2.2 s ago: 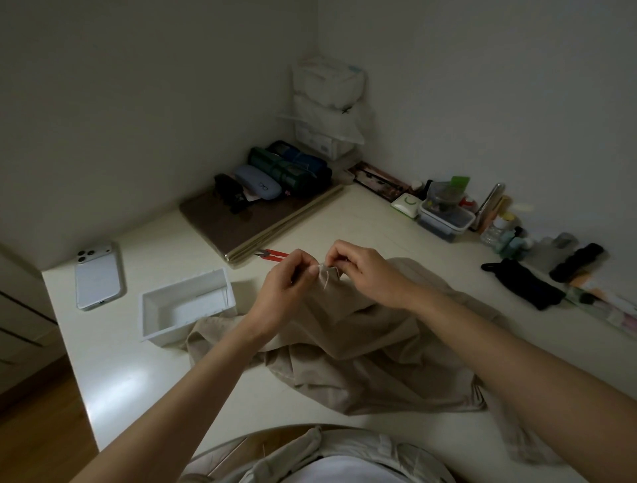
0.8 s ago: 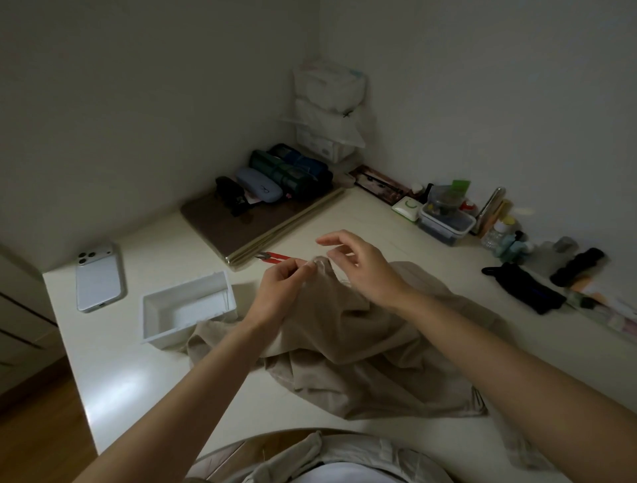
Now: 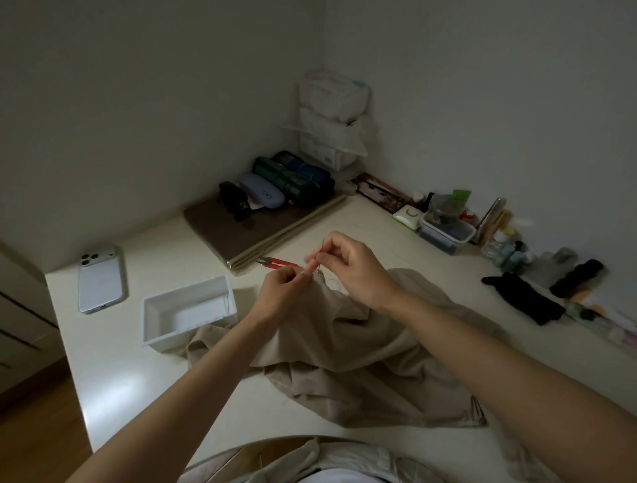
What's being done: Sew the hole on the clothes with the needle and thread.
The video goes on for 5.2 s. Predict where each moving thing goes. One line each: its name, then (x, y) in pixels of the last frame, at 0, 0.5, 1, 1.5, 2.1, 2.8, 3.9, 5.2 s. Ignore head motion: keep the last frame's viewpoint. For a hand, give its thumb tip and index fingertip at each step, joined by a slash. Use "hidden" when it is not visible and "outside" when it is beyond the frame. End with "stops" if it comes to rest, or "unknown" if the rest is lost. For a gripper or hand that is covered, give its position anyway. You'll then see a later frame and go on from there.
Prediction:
sewing needle with white thread: (320, 253) (356, 270) (317, 259) (377, 302) (324, 256) (370, 292) (353, 311) (355, 245)
left hand: (311, 265)/(315, 279) (293, 266)/(300, 276) (298, 264)/(303, 275) (295, 260)/(300, 272) (302, 263)/(308, 276) (299, 260)/(304, 271) (298, 259)/(304, 269) (297, 305)/(290, 303)
right hand: (314, 254)/(313, 258) (339, 291)/(343, 283) (306, 269)/(310, 273) (372, 318)/(378, 323) (307, 269)/(311, 268) (373, 311)/(364, 303) (355, 331)/(359, 334) (346, 255)/(350, 263)

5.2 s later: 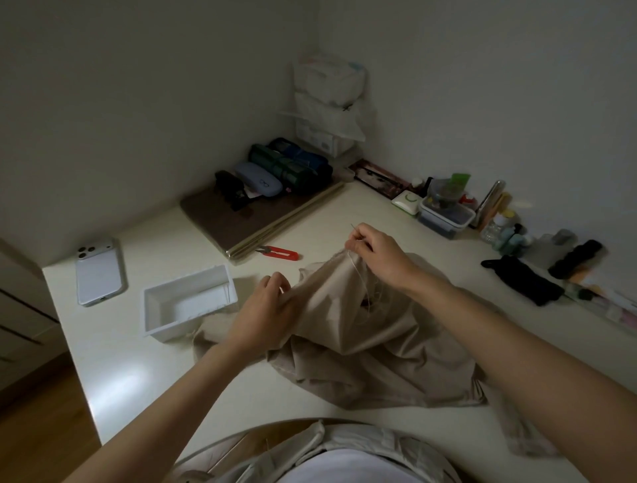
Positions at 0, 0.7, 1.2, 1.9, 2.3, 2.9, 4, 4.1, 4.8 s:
sewing needle with white thread: (355, 230) (358, 233) (356, 232) (344, 238) (339, 244) (328, 261) (317, 258) stops
left hand: (298, 292)/(291, 290) (340, 278)/(333, 281) (320, 263)/(314, 270) (317, 253)/(323, 261) (323, 259)/(325, 268) (305, 251)/(310, 256) (308, 256)/(314, 271) (304, 256)/(309, 268) (297, 255)/(302, 257)
right hand: (346, 240)/(350, 248) (347, 242)/(347, 249) (347, 242)/(347, 249) (336, 248)/(336, 253) (335, 250)/(334, 254) (334, 262)/(333, 265) (321, 262)/(322, 263) (321, 261)/(322, 263) (321, 266)/(321, 268)

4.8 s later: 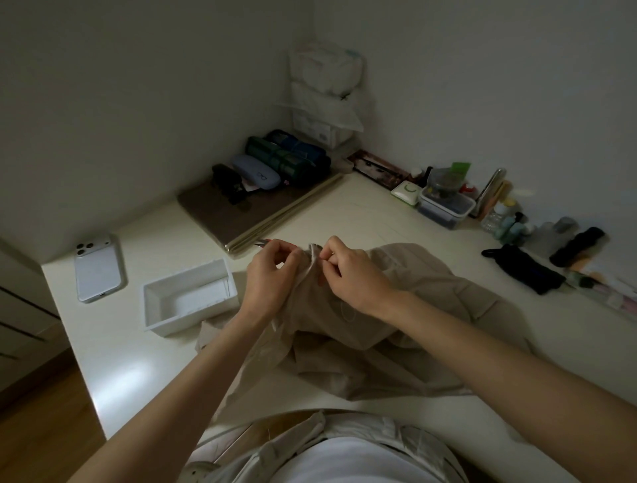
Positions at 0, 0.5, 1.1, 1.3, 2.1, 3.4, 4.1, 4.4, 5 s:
sewing needle with white thread: (314, 252) (312, 250) (308, 244) (305, 243) (292, 245) (329, 201) (330, 246) (324, 206) (332, 250)
left hand: (296, 247)/(301, 249) (306, 252)/(307, 255) (318, 251)/(305, 244) (308, 250)/(307, 246) (287, 246)/(293, 252) (310, 274)/(316, 273) (306, 268)/(313, 266) (315, 276)/(320, 275) (297, 264)/(305, 263)
right hand: (320, 258)/(320, 260) (316, 256)/(316, 257) (312, 250)/(314, 252) (310, 247)/(314, 251) (304, 258)/(299, 253) (326, 211)/(312, 217) (322, 255)/(323, 269) (320, 207)/(311, 222) (325, 271)/(331, 281)

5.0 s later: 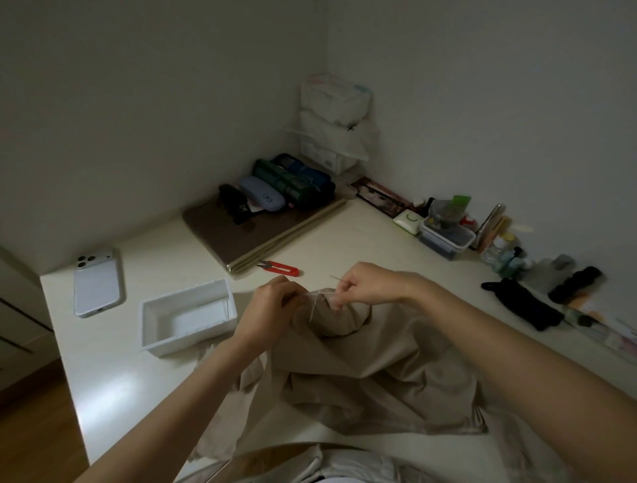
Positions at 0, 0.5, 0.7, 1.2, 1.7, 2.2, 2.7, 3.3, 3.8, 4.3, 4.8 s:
sewing needle with white thread: (335, 278) (359, 208) (361, 196) (332, 289) (360, 259) (395, 263) (340, 263) (330, 278) (328, 300) stops
left hand: (300, 291)/(307, 290) (325, 314)/(330, 309) (321, 319)/(329, 311) (319, 307)/(329, 302) (318, 308)/(329, 306) (325, 312)/(335, 309) (317, 307)/(326, 303) (319, 304)/(322, 306) (315, 301)/(317, 310) (313, 297)/(315, 305) (322, 298)/(326, 309)
right hand: (328, 299)/(333, 309) (351, 212)/(341, 226) (358, 199)/(345, 211) (324, 294)/(323, 309) (350, 265)/(347, 276) (386, 268)/(381, 278) (346, 264)/(333, 260) (337, 281)/(321, 281) (336, 296)/(333, 298) (333, 298)/(330, 305) (329, 303)/(319, 307)

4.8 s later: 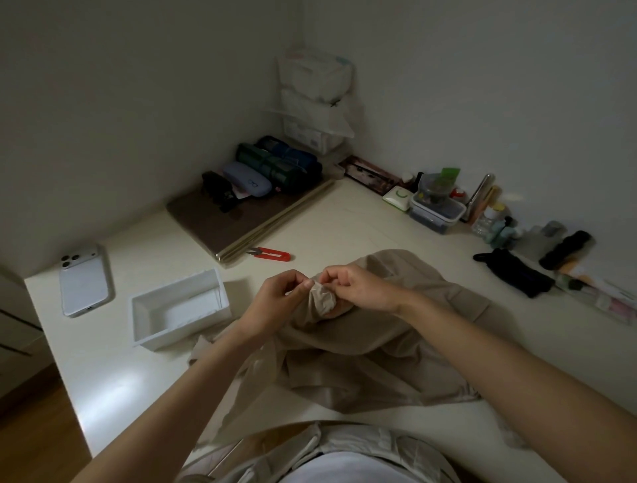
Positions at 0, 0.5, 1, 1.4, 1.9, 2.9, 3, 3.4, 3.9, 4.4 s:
sewing needle with white thread: (317, 282) (313, 275) (309, 268) (298, 260) (295, 262) (320, 262) (311, 256) (318, 274) (351, 298) (309, 255)
left hand: (312, 281)/(316, 291) (307, 273)/(315, 279) (306, 267)/(317, 275) (296, 257)/(305, 261) (300, 261)/(309, 266) (290, 251)/(299, 258) (293, 252)/(302, 262) (279, 249)/(287, 259) (280, 244)/(287, 256) (291, 254)/(298, 264)
right hand: (320, 285)/(310, 289) (314, 279)/(309, 278) (314, 272)/(305, 270) (319, 255)/(311, 237) (299, 263)/(297, 260) (314, 260)/(314, 260) (298, 264)/(302, 264) (308, 282)/(319, 291) (350, 313)/(346, 313) (296, 260)/(299, 267)

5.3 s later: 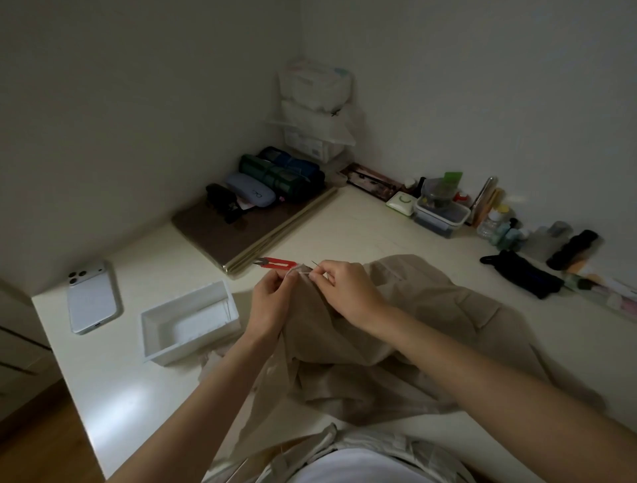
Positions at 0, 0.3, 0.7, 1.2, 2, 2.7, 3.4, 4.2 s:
sewing needle with white thread: (317, 266) (326, 302) (344, 337) (316, 265) (329, 286) (340, 251) (358, 248) (354, 265)
left hand: (293, 267)/(301, 274) (280, 263)/(287, 272) (279, 257)/(286, 267) (296, 265)/(304, 274) (297, 267)/(302, 277) (305, 283)/(303, 288) (294, 292)/(301, 293) (307, 286)/(299, 290)
right hand: (310, 270)/(311, 277) (317, 304)/(317, 313) (342, 339)/(346, 349) (303, 279)/(304, 267) (320, 292)/(318, 287) (329, 261)/(335, 269) (343, 261)/(349, 266) (341, 279)/(350, 281)

